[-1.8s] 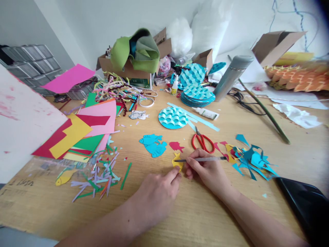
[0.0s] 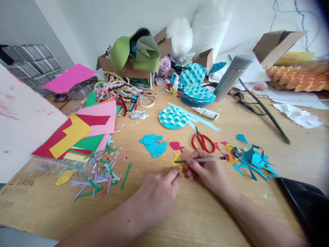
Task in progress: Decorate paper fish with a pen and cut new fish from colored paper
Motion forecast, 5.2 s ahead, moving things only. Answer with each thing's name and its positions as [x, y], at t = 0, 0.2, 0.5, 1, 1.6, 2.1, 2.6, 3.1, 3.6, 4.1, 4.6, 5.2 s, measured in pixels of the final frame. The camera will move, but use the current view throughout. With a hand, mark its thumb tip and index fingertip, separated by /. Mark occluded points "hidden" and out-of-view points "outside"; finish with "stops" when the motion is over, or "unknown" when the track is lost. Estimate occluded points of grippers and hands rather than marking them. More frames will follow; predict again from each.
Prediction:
right hand: [184, 158]/[190, 162] [185, 158]/[190, 162] [185, 158]/[190, 163] [185, 158]/[190, 163] [183, 159]/[190, 164] [184, 159]/[190, 164] [184, 159]/[190, 164] [185, 157]/[189, 162] [184, 157]/[189, 162] [184, 158]/[190, 163] [183, 159]/[190, 164] [192, 155]/[196, 155]

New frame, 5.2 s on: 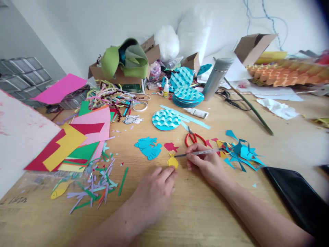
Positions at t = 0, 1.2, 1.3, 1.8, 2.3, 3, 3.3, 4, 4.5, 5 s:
left hand: [173, 186]/[178, 173] [173, 181]/[177, 168] stops

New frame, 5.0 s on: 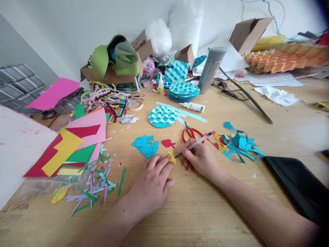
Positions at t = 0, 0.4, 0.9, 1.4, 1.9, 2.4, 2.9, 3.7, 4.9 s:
gray pen with black tip: [194, 145] [194, 145] [194, 145] [194, 145] [193, 146] [193, 146] [193, 146] [193, 147] [187, 159]
right hand: [180, 151]/[185, 153] [180, 150]/[185, 153] [180, 151]/[185, 153] [179, 151]/[184, 153] [180, 152]/[185, 154] [180, 153]/[185, 154] [180, 154]/[185, 154] [181, 155]/[185, 155] [177, 152]/[172, 153]

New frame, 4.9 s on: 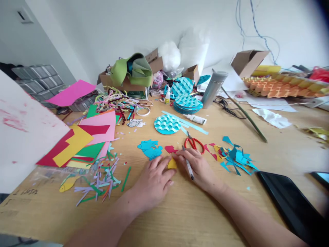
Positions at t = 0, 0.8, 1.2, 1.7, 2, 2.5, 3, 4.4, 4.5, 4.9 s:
gray pen with black tip: [188, 164] [201, 163] [200, 161] [204, 162] [204, 157] [199, 157] [196, 160] [193, 159] stops
left hand: [172, 181]/[176, 172] [166, 167]/[170, 167] [168, 171]/[170, 173] [175, 176]/[174, 178] [174, 177]/[171, 176] [176, 179]/[175, 168] [179, 184]/[176, 168] stops
right hand: [180, 157]/[175, 158] [191, 156]/[185, 155] [190, 154]/[186, 150] [192, 153]/[186, 153] [193, 147]/[186, 147] [188, 150]/[183, 153] [180, 156]/[185, 159] [177, 156]/[184, 162] stops

